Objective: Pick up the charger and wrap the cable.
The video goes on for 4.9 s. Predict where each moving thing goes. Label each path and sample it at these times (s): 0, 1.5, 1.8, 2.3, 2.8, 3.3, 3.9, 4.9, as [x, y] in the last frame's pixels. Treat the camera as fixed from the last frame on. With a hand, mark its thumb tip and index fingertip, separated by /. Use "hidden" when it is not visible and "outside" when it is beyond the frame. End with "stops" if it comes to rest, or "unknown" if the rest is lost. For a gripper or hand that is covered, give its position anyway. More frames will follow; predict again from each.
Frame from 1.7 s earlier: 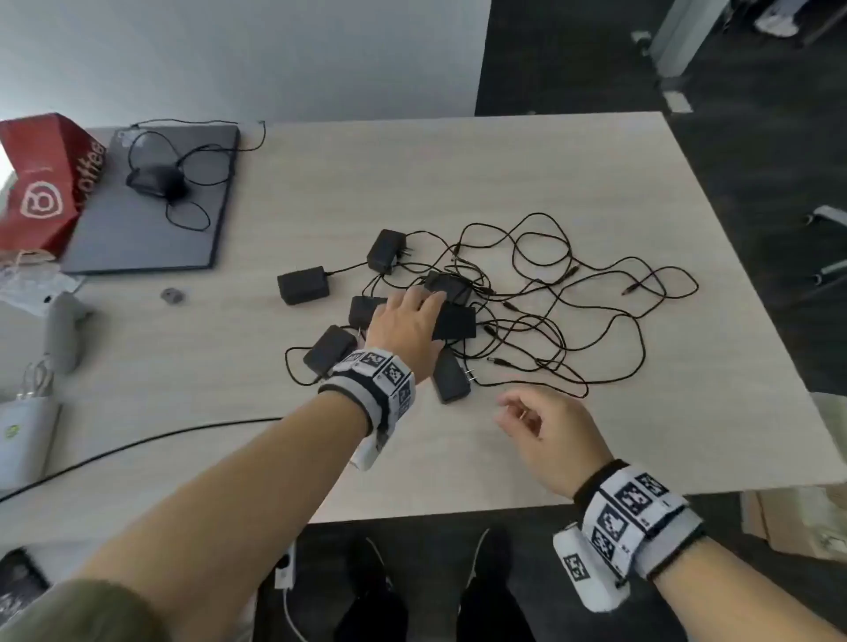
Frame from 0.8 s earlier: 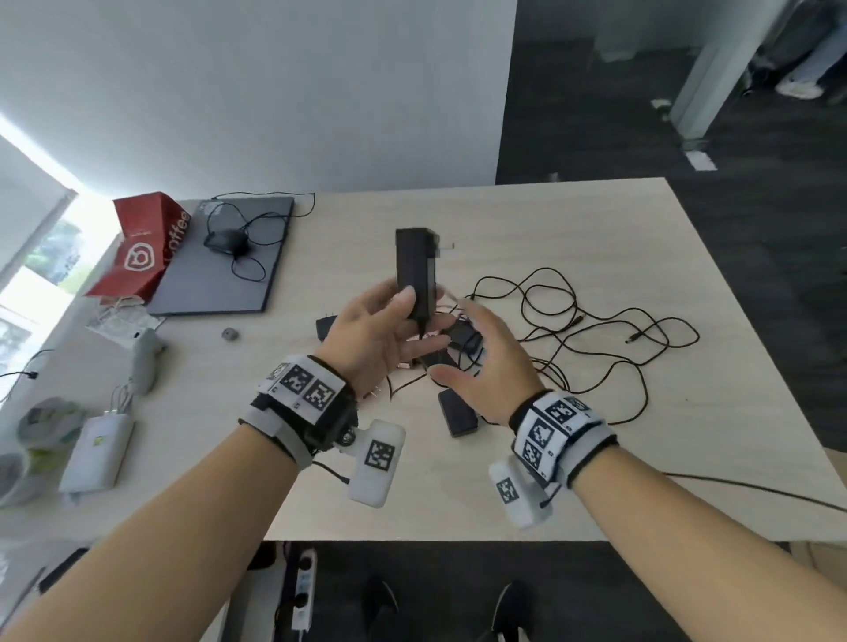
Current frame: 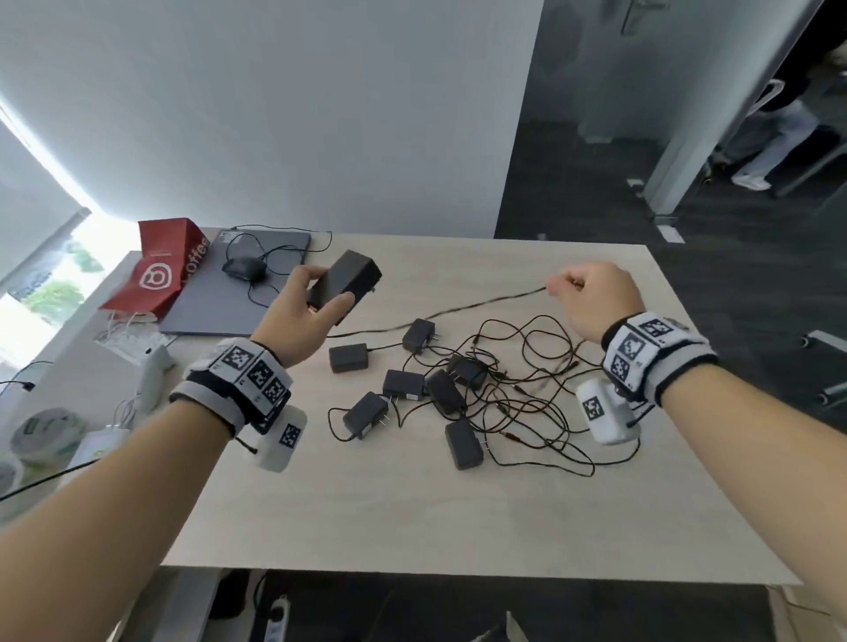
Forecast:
black charger with cable: [344, 282] [402, 312] [419, 382] [401, 325] [404, 291] [402, 369] [383, 312] [366, 269]
left hand: [348, 293]/[330, 277] [400, 338]/[387, 306] [395, 400]/[421, 354] [393, 349]/[400, 295] [396, 330]/[403, 278] [381, 373]/[420, 342] [373, 329]/[394, 282] [369, 296]/[364, 262]
right hand: [552, 276]/[556, 301] [420, 377]/[432, 402] [420, 337]/[435, 344] [422, 358]/[435, 381] [432, 315]/[426, 338] [421, 322]/[436, 331] [402, 329]/[426, 356] [413, 346]/[422, 372]

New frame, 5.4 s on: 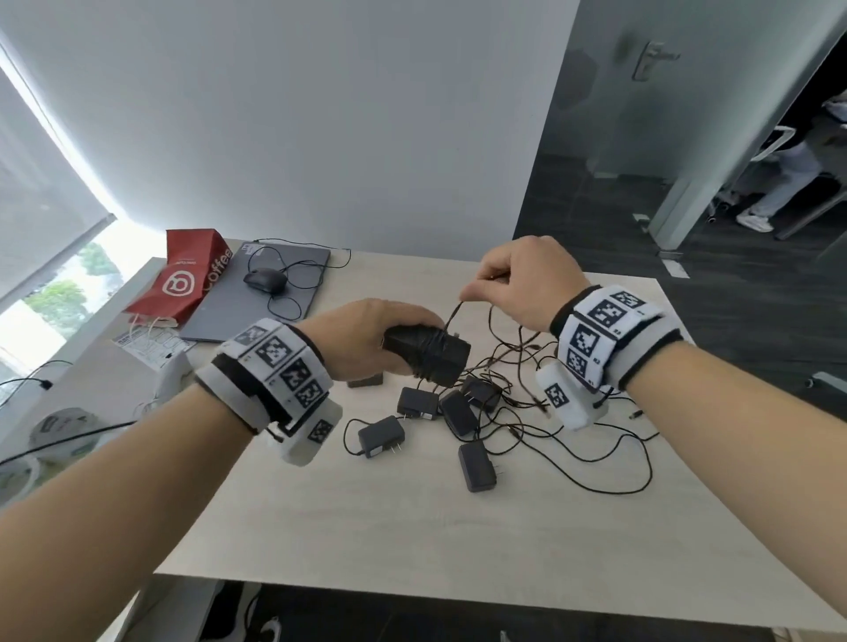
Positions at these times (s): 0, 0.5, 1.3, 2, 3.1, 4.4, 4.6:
black charger with cable: [427, 352] [373, 224] [439, 269] [416, 283] [443, 318] [430, 309] [438, 313]
left hand: [409, 367]/[443, 331] [394, 239]/[396, 213] [445, 284]/[449, 268] [417, 306]/[412, 262] [443, 346]/[449, 300] [435, 321]/[433, 296] [443, 327]/[436, 300]
right hand: [454, 289]/[483, 294] [493, 349]/[507, 379] [423, 371]/[423, 349] [457, 326]/[445, 342] [463, 326]/[466, 353] [499, 319]/[500, 334] [497, 325]/[497, 339]

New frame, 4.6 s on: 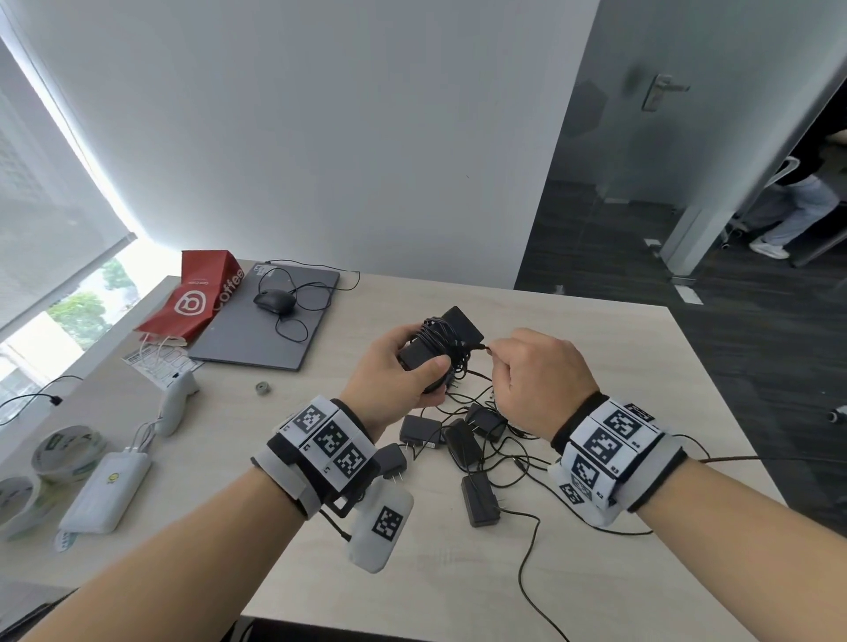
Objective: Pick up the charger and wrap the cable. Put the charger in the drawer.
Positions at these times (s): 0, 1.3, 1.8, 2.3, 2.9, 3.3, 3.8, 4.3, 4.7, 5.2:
black charger with cable: [441, 345] [451, 376] [443, 433] [344, 538] outside outside outside outside outside outside
left hand: [446, 360]/[439, 332] [443, 396]/[453, 339] [444, 445]/[441, 418] [336, 538]/[331, 525] outside outside outside outside outside outside
right hand: [501, 359]/[501, 373] [452, 336]/[453, 339] [443, 371]/[447, 343] [351, 583]/[330, 505] outside outside outside outside outside outside

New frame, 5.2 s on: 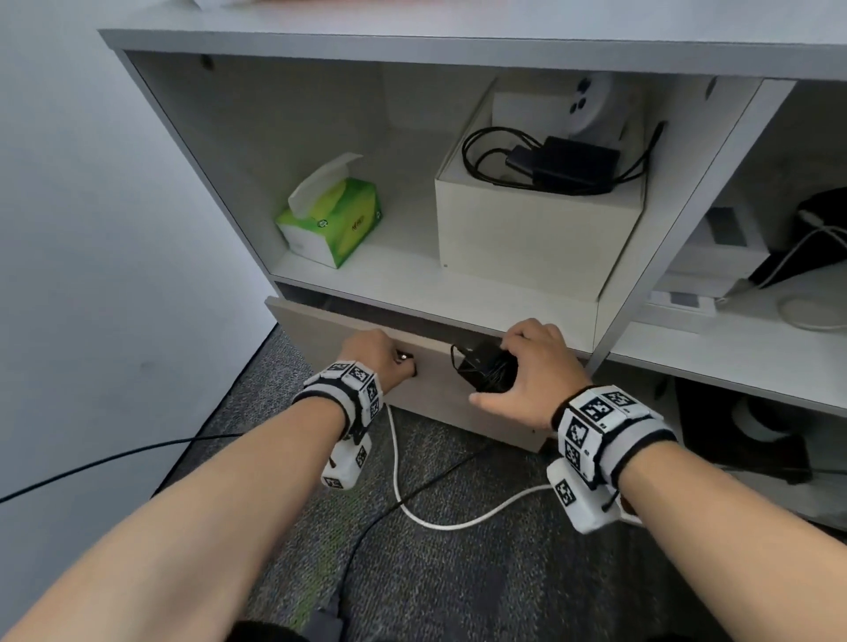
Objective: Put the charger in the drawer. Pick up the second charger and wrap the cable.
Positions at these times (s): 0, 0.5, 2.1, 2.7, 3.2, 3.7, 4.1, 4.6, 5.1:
black charger with cable: [487, 368] [470, 358] hidden [280, 214] hidden hidden hidden hidden hidden
light wooden drawer with white interior: [408, 375] [403, 426] hidden [418, 479] [418, 479] [418, 479] hidden hidden hidden
left hand: [412, 361]/[383, 375] [403, 446]/[395, 415] unknown
right hand: [468, 397]/[493, 360] [457, 399]/[470, 349] unknown

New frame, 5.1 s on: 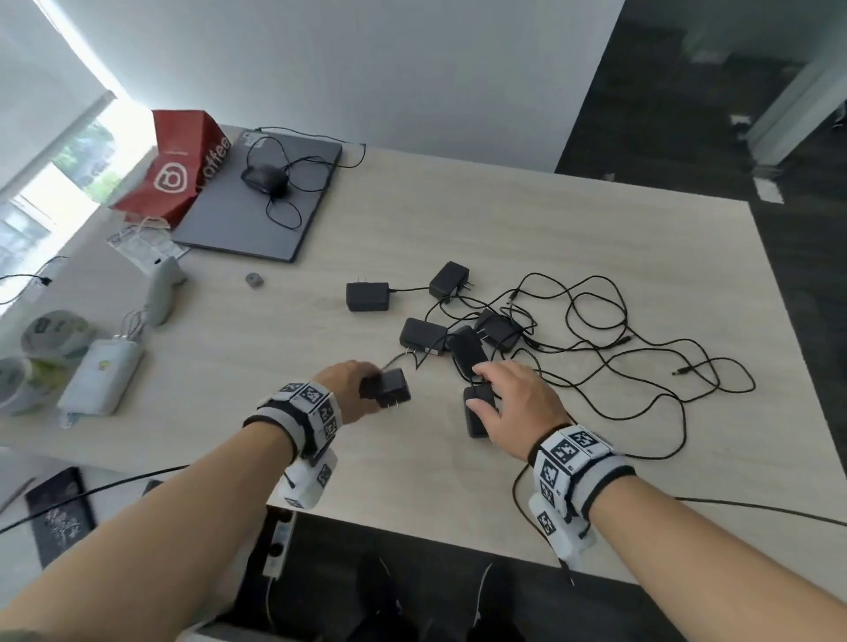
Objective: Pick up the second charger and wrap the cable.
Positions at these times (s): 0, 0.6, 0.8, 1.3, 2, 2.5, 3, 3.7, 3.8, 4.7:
black charger with cable: [385, 387] [372, 209] [389, 247] [468, 285] [416, 247] [437, 243] [409, 221] [404, 211] [394, 225] [395, 250]
left hand: [377, 403]/[382, 379] [381, 230]/[360, 215] [389, 274]/[379, 223] [438, 321]/[466, 278] [402, 262]/[402, 211] [409, 281]/[426, 215] [400, 239]/[386, 195] [389, 229]/[384, 183] [385, 238]/[387, 190] [383, 267]/[388, 214]
right hand: [471, 401]/[475, 369] [395, 316]/[401, 336] [413, 304]/[430, 323] [475, 275]/[468, 272] [427, 302]/[439, 318] [450, 272]/[451, 294] [436, 286]/[434, 312] [427, 290]/[429, 316] [427, 282]/[437, 306] [433, 292]/[438, 316]

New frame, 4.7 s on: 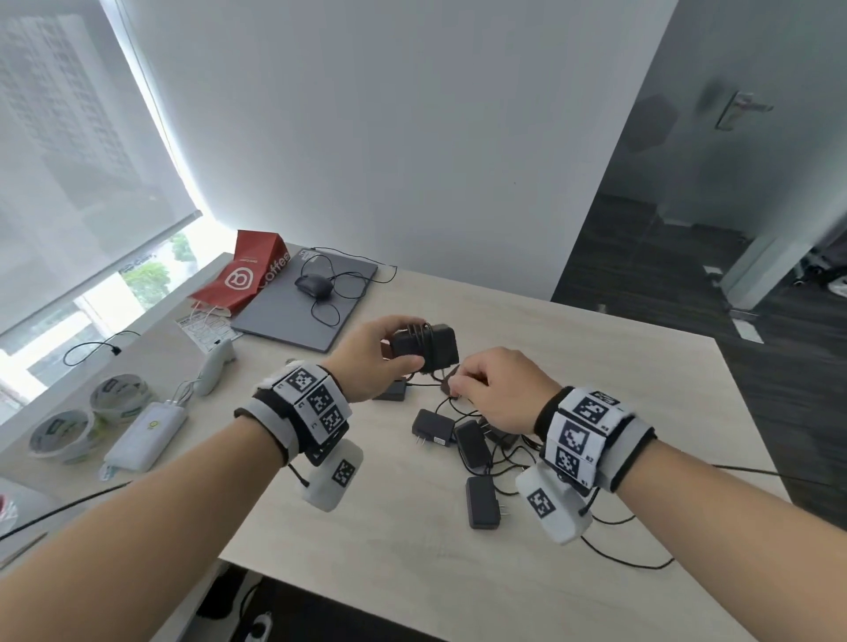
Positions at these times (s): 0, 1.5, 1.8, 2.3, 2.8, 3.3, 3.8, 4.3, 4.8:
black charger with cable: [423, 348] [422, 320] [434, 322] [437, 319] [440, 332] [436, 354] [445, 439] [324, 524] outside
left hand: [418, 358]/[424, 322] [428, 341]/[420, 311] [438, 344]/[432, 311] [442, 342]/[430, 302] [457, 350]/[452, 312] [457, 371]/[452, 334] [434, 458]/[455, 415] [341, 546]/[328, 510] outside
right hand: [453, 379]/[455, 398] [501, 299]/[500, 300] [489, 311]/[487, 303] [476, 322]/[469, 302] [454, 337]/[448, 302] [454, 354]/[447, 346] [440, 376]/[443, 369] [334, 481]/[335, 485] outside

